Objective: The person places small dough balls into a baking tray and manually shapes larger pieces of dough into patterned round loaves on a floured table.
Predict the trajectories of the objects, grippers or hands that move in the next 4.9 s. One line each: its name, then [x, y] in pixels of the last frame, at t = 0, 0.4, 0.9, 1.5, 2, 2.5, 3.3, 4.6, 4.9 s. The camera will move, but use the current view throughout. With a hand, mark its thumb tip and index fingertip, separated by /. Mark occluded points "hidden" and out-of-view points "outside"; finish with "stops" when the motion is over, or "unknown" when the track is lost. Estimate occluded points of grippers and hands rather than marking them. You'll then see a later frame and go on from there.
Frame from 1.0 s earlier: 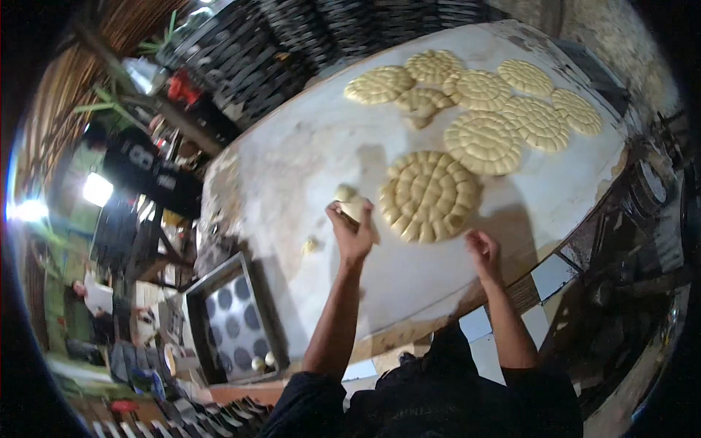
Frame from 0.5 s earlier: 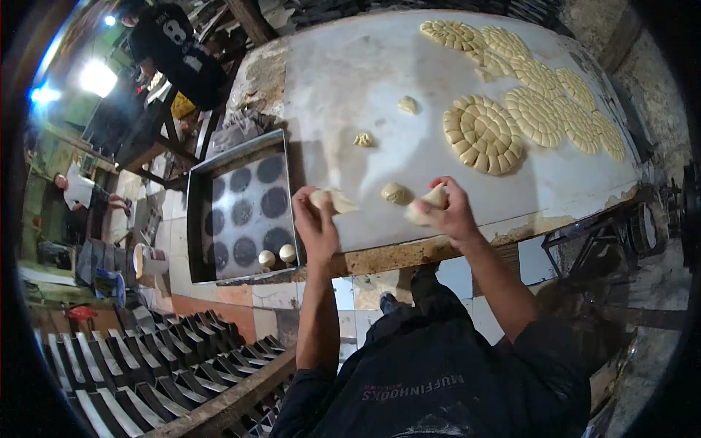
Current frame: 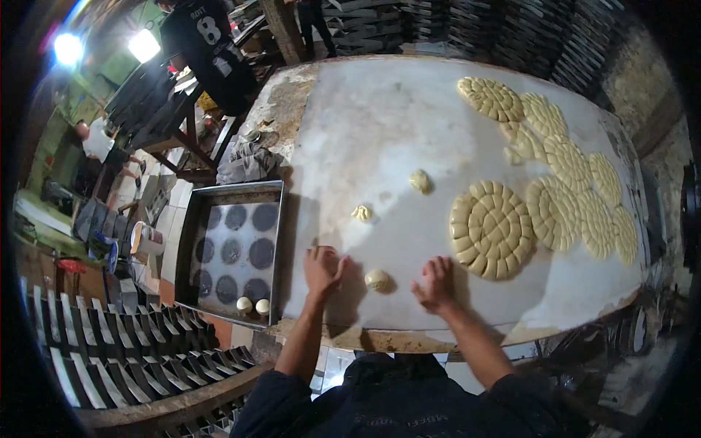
small dough ball: [420, 294] [429, 286] hidden hidden [367, 293] hidden hidden hidden hidden
left hand: [345, 258]/[335, 254] [324, 275]/[320, 270] [326, 245]/[322, 242] [332, 279]/[335, 268] [353, 289]/[354, 287] [363, 258]/[352, 236] [327, 261]/[325, 256] [419, 206]/[423, 181] [500, 165]/[490, 157]
right hand: [416, 282]/[426, 274] [421, 286]/[425, 281] [416, 252]/[420, 250] [339, 261]/[337, 264] [357, 280]/[369, 283] [415, 284]/[420, 282] [411, 263]/[414, 261] [394, 299]/[396, 288] [531, 290]/[532, 289]

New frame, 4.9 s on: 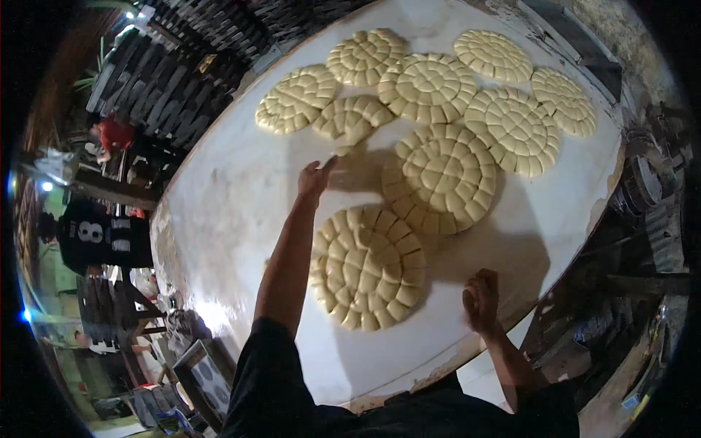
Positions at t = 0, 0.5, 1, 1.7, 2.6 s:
small dough piece: [345, 151] [302, 226] [276, 398] hidden hidden
left hand: [346, 171]/[338, 164] [306, 219]/[295, 207] [280, 377]/[284, 370] [312, 358]/[307, 358] [278, 350]/[270, 348]
right hand: [465, 290]/[468, 285] [461, 276]/[466, 272] [352, 371]/[358, 364] [335, 377]/[333, 371] [305, 334]/[306, 332]

